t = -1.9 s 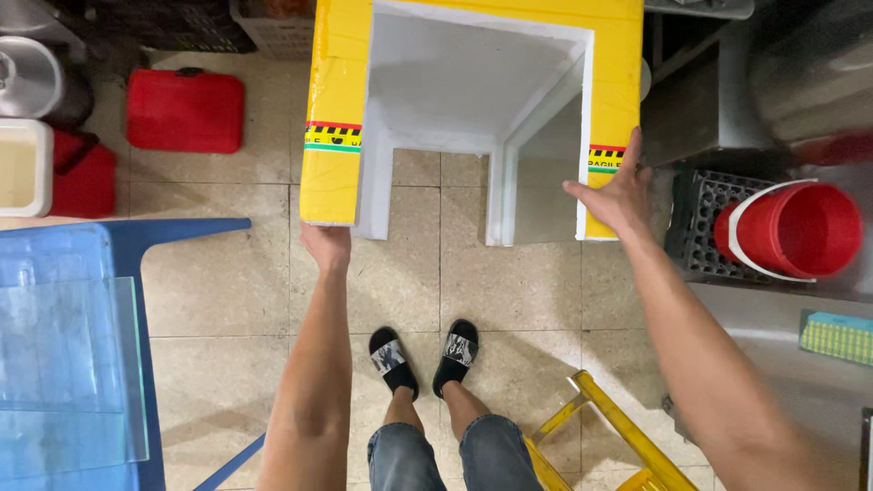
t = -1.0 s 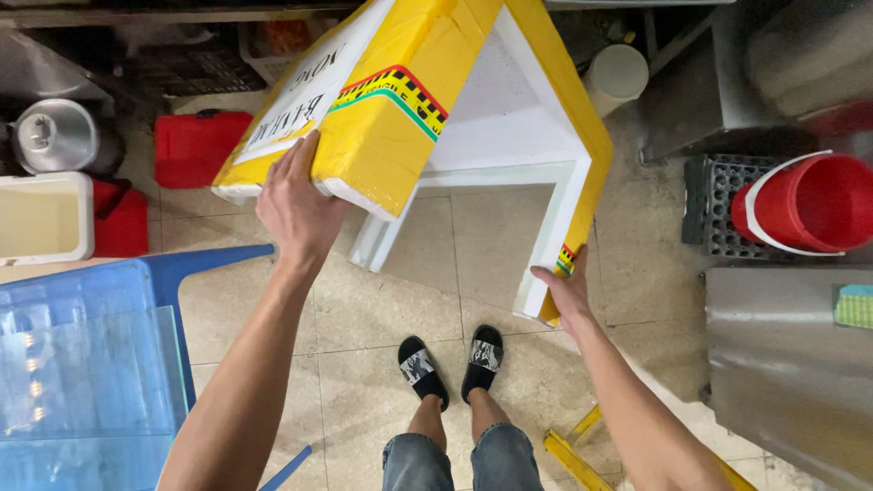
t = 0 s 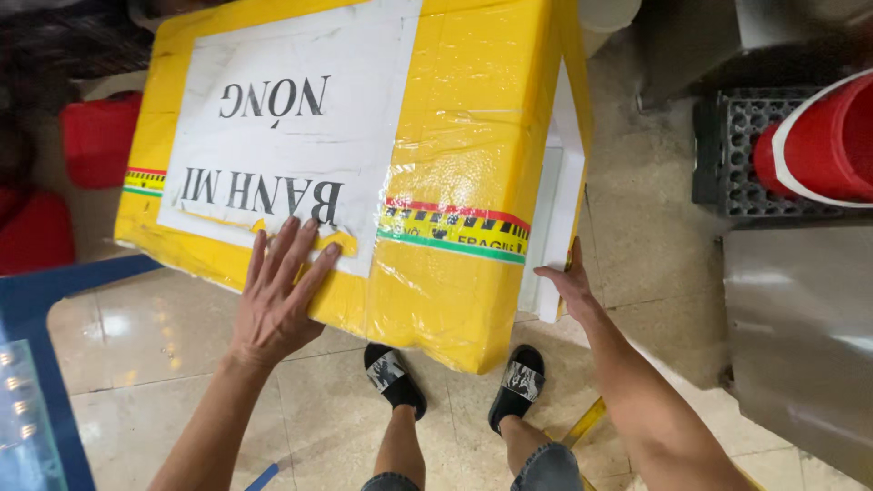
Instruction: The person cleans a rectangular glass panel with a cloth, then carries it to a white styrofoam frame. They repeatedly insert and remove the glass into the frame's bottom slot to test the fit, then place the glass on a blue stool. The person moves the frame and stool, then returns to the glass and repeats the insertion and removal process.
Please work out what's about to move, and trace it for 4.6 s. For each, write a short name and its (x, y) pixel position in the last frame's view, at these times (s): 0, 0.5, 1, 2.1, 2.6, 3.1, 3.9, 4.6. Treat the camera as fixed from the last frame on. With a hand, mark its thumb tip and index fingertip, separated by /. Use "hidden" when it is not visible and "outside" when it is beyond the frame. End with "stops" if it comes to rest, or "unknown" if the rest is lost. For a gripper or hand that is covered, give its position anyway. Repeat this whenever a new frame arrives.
yellow-taped white styrofoam box frame: (362, 170) (390, 198) (373, 201) (453, 203) (426, 185) (429, 178) (222, 165) (365, 127)
left hand: (334, 297)/(338, 243) (308, 329)/(317, 280) (342, 318)/(371, 286) (263, 177)/(300, 208) (265, 177)/(298, 203) (257, 171)/(292, 201) (210, 194)/(258, 182) (360, 247)/(332, 217)
right hand: (538, 274)/(573, 237) (591, 275)/(606, 256) (661, 294)/(655, 285) (762, 202)/(778, 233) (792, 189)/(810, 218) (869, 186)/outside (197, 126)/outside (421, 11)/outside

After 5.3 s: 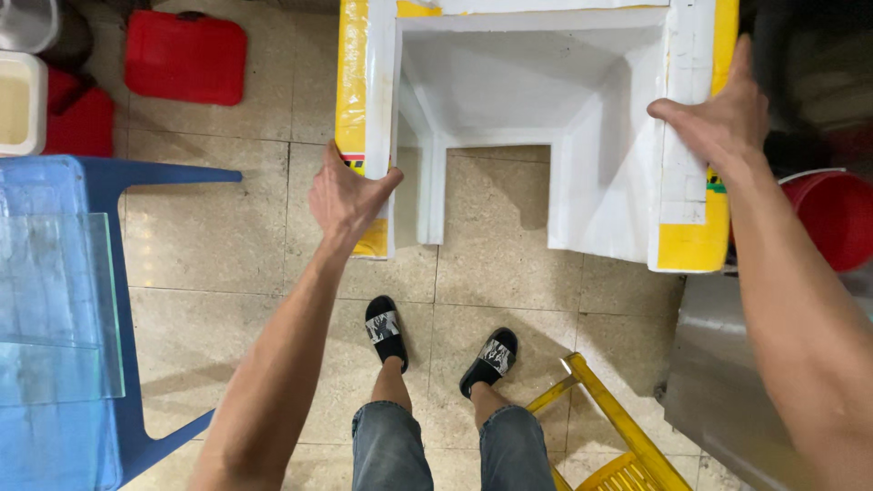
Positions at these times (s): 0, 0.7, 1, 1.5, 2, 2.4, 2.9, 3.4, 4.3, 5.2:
yellow-taped white styrofoam box frame: (535, 116) (436, 97) (431, 96) (439, 116) (532, 89) stops
clear rectangular glass panel: (52, 413) (52, 413) (52, 413) (52, 413) (52, 413) (26, 426) (58, 392) (18, 408) (364, 365) (402, 299)
left hand: (395, 177)/(343, 150) (308, 143)/(249, 106) (324, 155)/(231, 81) (302, 152)/(216, 117) (86, 401)/(81, 404) outside outside/(54, 490) outside (292, 424)/(333, 405) (389, 344)/(376, 321)
right hand: (659, 117)/(749, 40) (553, 116)/(627, 62) (541, 139)/(625, 69) (522, 136)/(565, 83) (182, 328)/(176, 311) (55, 386)/(56, 360) (41, 342)/(41, 314) (1, 352)/(24, 337) (426, 300)/(442, 304) (423, 376)/(427, 360)

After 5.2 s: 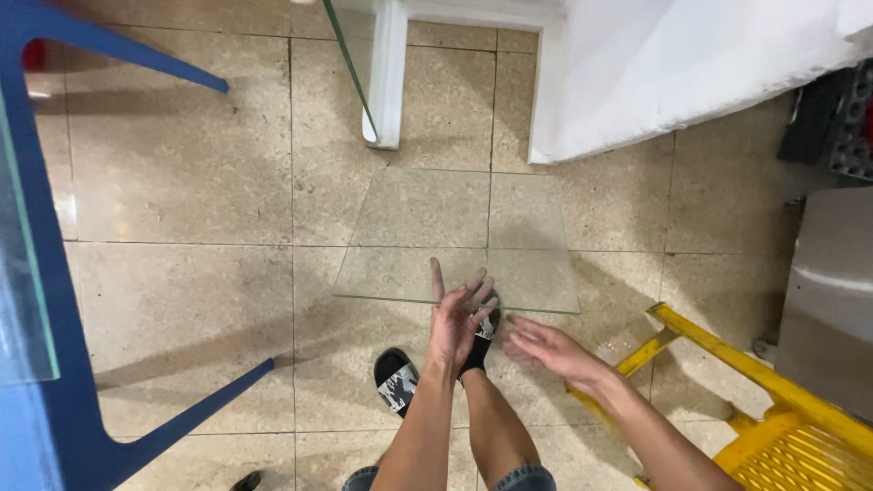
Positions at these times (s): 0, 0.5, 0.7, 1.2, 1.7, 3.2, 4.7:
clear rectangular glass panel: (461, 235) (477, 206) (476, 186) (482, 120) (478, 93) (472, 91) (472, 89)
left hand: (462, 289)/(433, 262) (484, 251)/(456, 231) (479, 237)/(455, 213) (463, 182)/(457, 158) (463, 148)/(454, 125) (418, 150)/(419, 142) (399, 147)/(405, 149)
right hand: (512, 335)/(507, 314) (529, 254)/(529, 232) (522, 242)/(525, 218) (517, 177)/(522, 155) (512, 145)/(518, 124) (506, 139)/(499, 139) (510, 137)/(500, 138)

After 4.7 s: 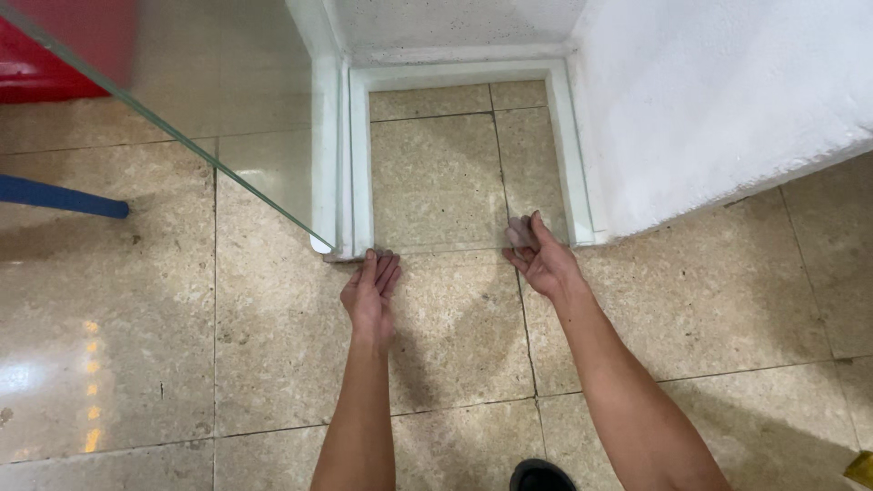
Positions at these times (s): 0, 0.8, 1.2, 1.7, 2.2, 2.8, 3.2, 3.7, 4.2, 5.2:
left hand: (370, 254)/(381, 255) (371, 252)/(383, 252) (370, 254)/(381, 253) (369, 251)/(377, 254) (370, 252)/(378, 254) (379, 253)/(381, 252) (378, 254)/(380, 254) (446, 269)/(415, 210) (432, 270)/(423, 210) (433, 295)/(421, 212)
right hand: (536, 214)/(521, 219) (530, 225)/(519, 228) (530, 223)/(518, 235) (531, 228)/(517, 231) (532, 229)/(517, 232) (533, 228)/(518, 231) (531, 230)/(518, 233) (507, 223)/(513, 205) (496, 210)/(498, 189) (497, 250)/(493, 252)

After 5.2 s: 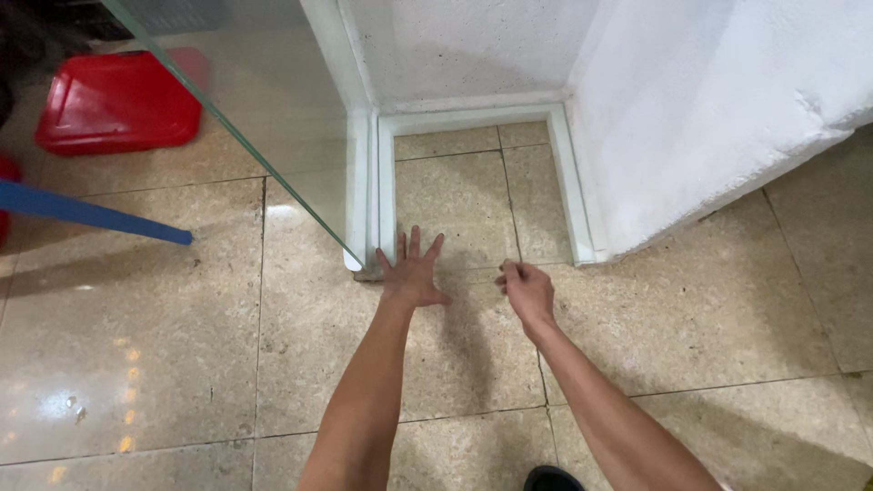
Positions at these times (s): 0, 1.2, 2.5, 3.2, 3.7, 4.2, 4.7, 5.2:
clear rectangular glass panel: (480, 188) (481, 187) (492, 264) (607, 431) hidden hidden hidden hidden
left hand: (450, 308)/(439, 236) (402, 283)/(407, 279) (382, 292)/(370, 306) (359, 470)/(383, 479) unknown
right hand: (506, 268)/(504, 271) (495, 240)/(491, 231) (523, 321)/(529, 293) outside/(678, 465) unknown

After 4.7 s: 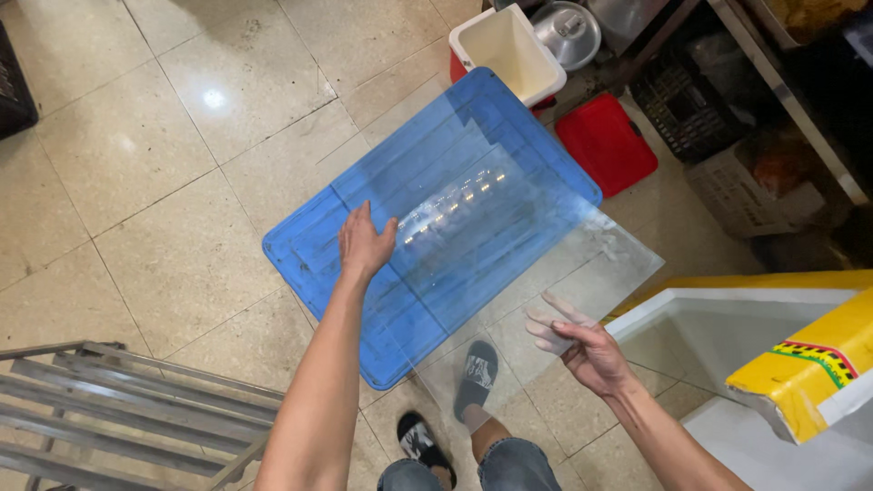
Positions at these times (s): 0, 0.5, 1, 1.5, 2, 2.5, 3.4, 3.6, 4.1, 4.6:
clear rectangular glass panel: (498, 280) (469, 251) (453, 222) (448, 201) (441, 203) (467, 207) (454, 214) stops
left hand: (395, 220)/(365, 202) (357, 216)/(336, 210) (366, 236)/(365, 236) (394, 253)/(383, 256) (388, 154)/(376, 159) (379, 242)/(372, 245) (386, 248)/(376, 253) stops
right hand: (559, 323)/(546, 295) (530, 289)/(517, 265) (523, 198)/(509, 193) (488, 149)/(487, 150) (524, 239)/(512, 223) (519, 244)/(515, 224) (510, 247)/(511, 264) (507, 247)/(512, 269) (513, 260)/(514, 270) (521, 256)/(516, 266)

